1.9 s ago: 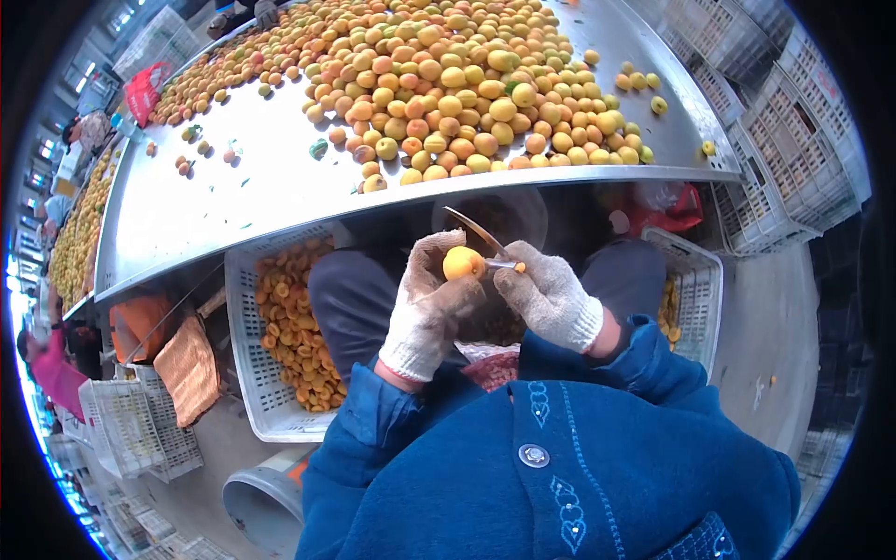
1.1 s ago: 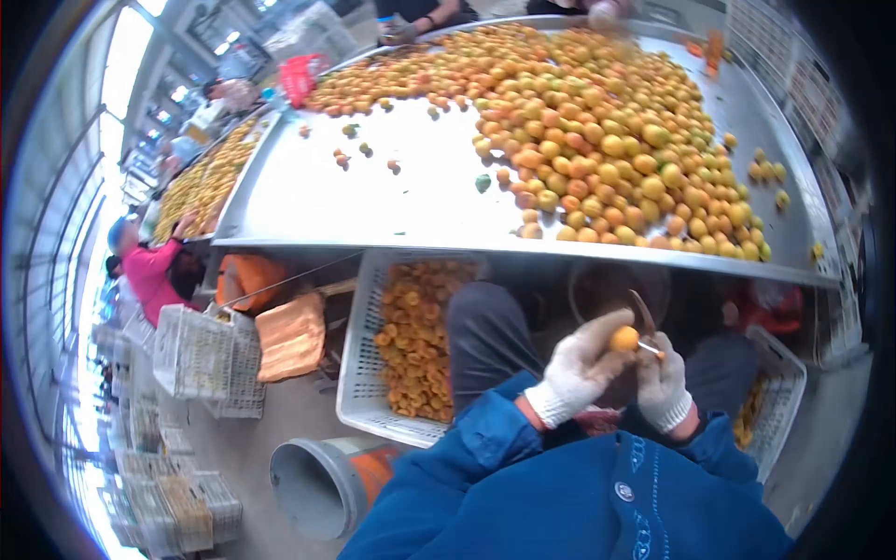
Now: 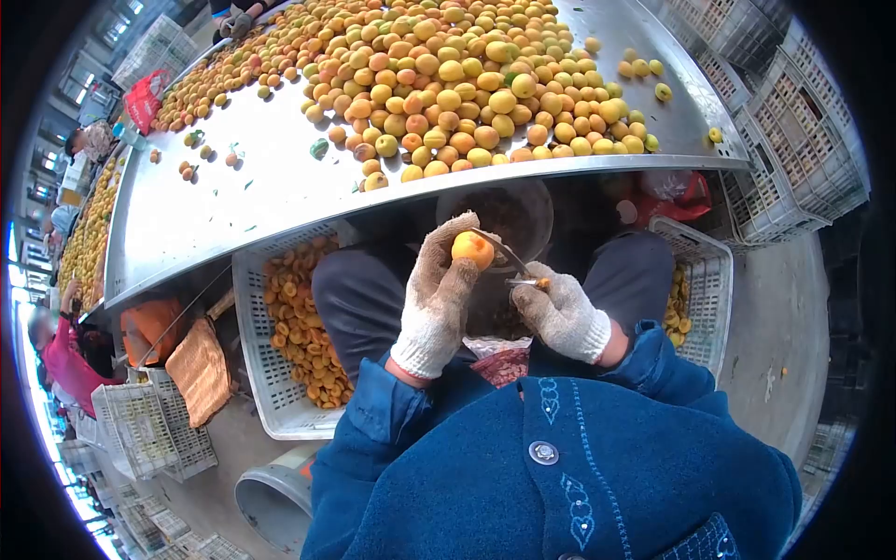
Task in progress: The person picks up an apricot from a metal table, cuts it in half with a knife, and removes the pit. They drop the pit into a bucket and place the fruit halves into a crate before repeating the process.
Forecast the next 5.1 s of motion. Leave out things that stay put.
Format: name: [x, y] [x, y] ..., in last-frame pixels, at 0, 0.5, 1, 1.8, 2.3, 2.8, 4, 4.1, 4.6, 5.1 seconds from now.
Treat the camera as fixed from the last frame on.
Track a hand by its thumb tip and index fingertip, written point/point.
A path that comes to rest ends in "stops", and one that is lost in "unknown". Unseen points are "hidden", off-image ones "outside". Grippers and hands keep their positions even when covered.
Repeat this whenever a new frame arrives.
curved knife with red handle: [524, 270] [512, 283] [495, 279] [500, 279] [500, 281] [500, 281] [497, 281] [497, 282] [504, 285] [531, 226]
yellow-orange apricot: [472, 251] [471, 258] [469, 257] [470, 250] [470, 255] [470, 255] [471, 262] [470, 262] [469, 261] [487, 267]
left hand: [473, 258]/[471, 221] [474, 264]/[476, 232] [438, 247]/[488, 237] [438, 238]/[483, 225] [425, 240]/[481, 229] [433, 241]/[487, 236] [489, 262]/[486, 238] [488, 263]/[485, 238] [467, 263]/[481, 233] [467, 273]/[491, 236]
right hand: [511, 293]/[507, 292] [498, 307]/[494, 300] [480, 301]/[490, 281] [481, 300]/[493, 273] [482, 298]/[493, 275] [483, 299]/[485, 264] [485, 303]/[495, 285] [484, 304]/[491, 288] [504, 305]/[516, 284] [505, 259]/[506, 244]

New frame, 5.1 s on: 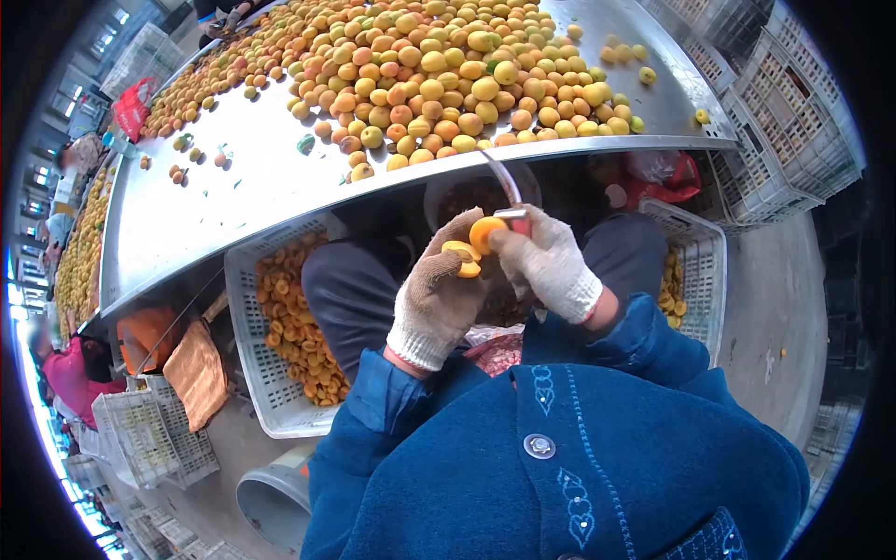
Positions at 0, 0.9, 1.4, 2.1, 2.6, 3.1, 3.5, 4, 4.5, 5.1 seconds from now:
curved knife with red handle: [515, 204] [498, 245] [558, 147] [552, 164] [555, 154] [565, 178] [517, 205] [462, 171] [385, 127] [381, 127]
yellow-orange apricot: [473, 246] [452, 249] [462, 253] [486, 268] [498, 273] [508, 268] [498, 278] [348, 249] hidden hidden
left hand: [453, 252]/[476, 215] [434, 233]/[455, 206] [484, 259]/[475, 228] [511, 266]/[503, 251] [523, 274]/[512, 256] [528, 273]/[527, 261] [472, 231]/[511, 255] [332, 226]/[355, 221] [264, 254]/[267, 244] [330, 216]/[335, 202]
right hand: [490, 237]/[491, 224] [475, 277]/[477, 248] [502, 173]/[506, 177] [486, 189]/[494, 173] [507, 171]/[507, 173] [545, 164]/[538, 183] [498, 231]/[503, 207] [452, 190]/[464, 179] [383, 134]/[400, 124] [371, 152]/[395, 145]

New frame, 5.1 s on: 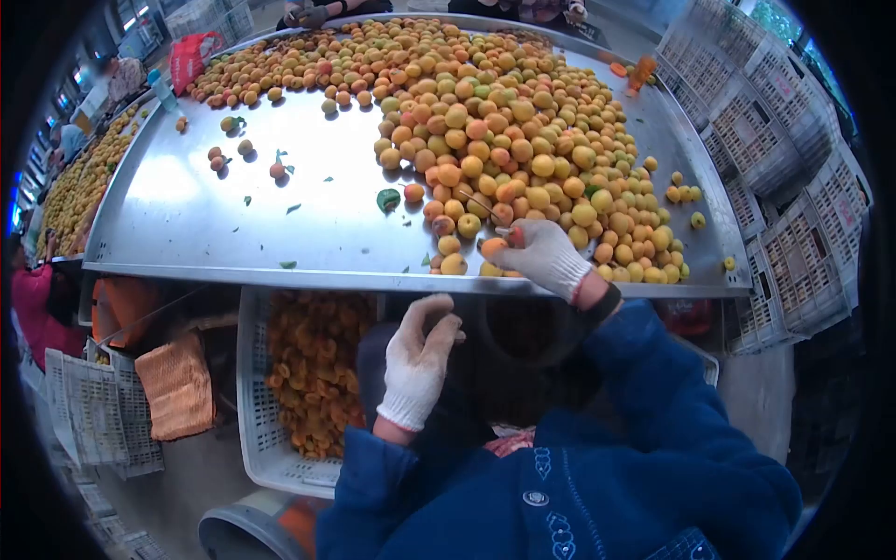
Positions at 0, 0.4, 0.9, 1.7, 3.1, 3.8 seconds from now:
curved knife with red handle: [507, 234] [534, 322] [572, 370] [568, 378] [566, 392] [568, 389]
yellow-orange apricot: [494, 249] [514, 341] [545, 379] [556, 385] [567, 382] [575, 378]
left hand: [448, 320]/[452, 304] [505, 341]/[516, 326] [534, 370]/[548, 360] [559, 384]/[559, 373] [559, 382]/[573, 359] [568, 372]/[581, 351]
right hand: [493, 258]/[512, 256] [525, 352]/[530, 334] [569, 396]/[569, 382] [558, 400]/[560, 385] [555, 415]/[558, 392] [554, 408]/[561, 384]

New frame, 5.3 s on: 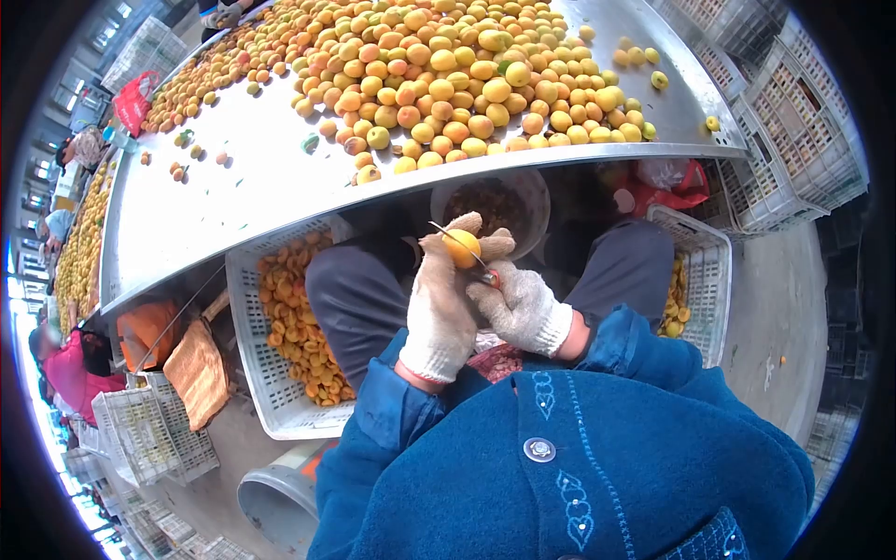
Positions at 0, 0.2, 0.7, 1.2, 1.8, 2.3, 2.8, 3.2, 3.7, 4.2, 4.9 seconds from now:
curved knife with red handle: [484, 267] [483, 263] [489, 271] [499, 284] [506, 230] [532, 214] [544, 195] [570, 157] [552, 207] [581, 171] [477, 145]
yellow-orange apricot: [459, 248] [459, 243] [458, 252] [468, 257] [476, 257] [480, 245] [474, 253] [500, 270] [502, 278] [520, 278] [447, 281]
left hand: [426, 237]/[475, 221] [445, 238]/[475, 226] [451, 234]/[479, 232] [478, 251]/[486, 238] [470, 259]/[490, 226] [461, 243]/[471, 220] [486, 258]/[481, 230] [517, 280]/[514, 259] [526, 282]/[524, 268] [531, 289]/[533, 275] [443, 247]/[464, 259]
right hand: [469, 294]/[477, 273] [472, 289]/[479, 271] [482, 294]/[475, 284] [493, 303]/[481, 307] [488, 265]/[496, 229] [503, 244]/[515, 228] [511, 230]/[510, 225] [509, 177]/[509, 166] [497, 220]/[509, 204] [556, 168]/[549, 185] [460, 160]/[482, 156]

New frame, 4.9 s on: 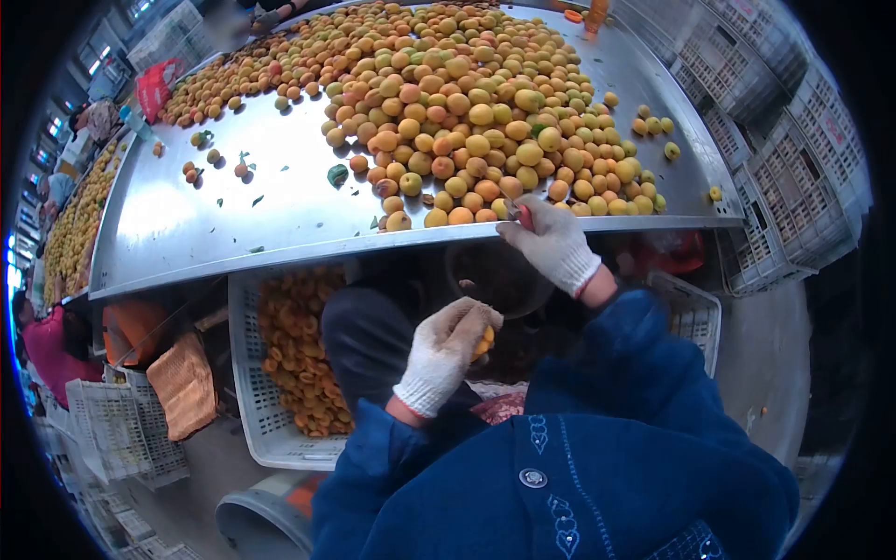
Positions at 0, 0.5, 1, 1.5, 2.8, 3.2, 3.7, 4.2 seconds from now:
curved knife with red handle: [518, 213] [433, 168] [444, 151] [453, 275] [551, 331] [556, 329] [550, 334] [537, 342]
yellow-orange apricot: [483, 342] [293, 323] hidden hidden hidden hidden hidden hidden
yellow-orange apricot: hidden hidden [433, 163] [428, 294] [523, 342] [525, 338] [517, 319] [510, 319]
left hand: [484, 310]/[500, 321] [281, 300]/[289, 292] [343, 295]/[343, 278] [419, 297]/[432, 286] [530, 354]/[526, 322] [529, 348]/[526, 315] [519, 330]/[519, 294] [514, 329]/[509, 293]
right hand: [501, 225]/[520, 223] [436, 176]/[454, 166] [430, 175]/[446, 162] [436, 314]/[434, 278] [541, 350]/[547, 338] [563, 327]/[552, 370] [542, 359]/[545, 350] [528, 363]/[530, 352]

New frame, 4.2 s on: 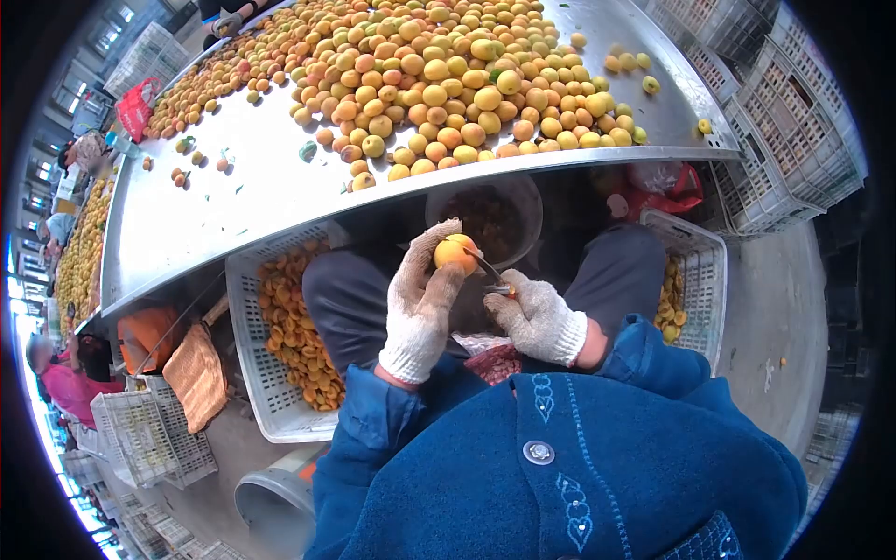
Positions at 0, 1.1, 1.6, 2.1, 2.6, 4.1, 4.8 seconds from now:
curved knife with red handle: [497, 280] [486, 275] [481, 275] [484, 270] [480, 273] [486, 285] [498, 291]
yellow-orange apricot: [455, 255] [462, 255] [450, 249] [454, 250] [447, 249] [464, 266] [479, 272]
left hand: [458, 263]/[454, 228] [437, 249]/[458, 218] [411, 238]/[460, 222] [419, 240]/[455, 221] [403, 235]/[458, 222] [479, 273]/[478, 237] [491, 290]/[486, 246]
right hand: [488, 303]/[493, 292] [470, 302]/[483, 278] [469, 302]/[480, 269] [470, 295]/[485, 272] [474, 296]/[484, 277] [481, 308]/[477, 302] [488, 307]/[493, 243]

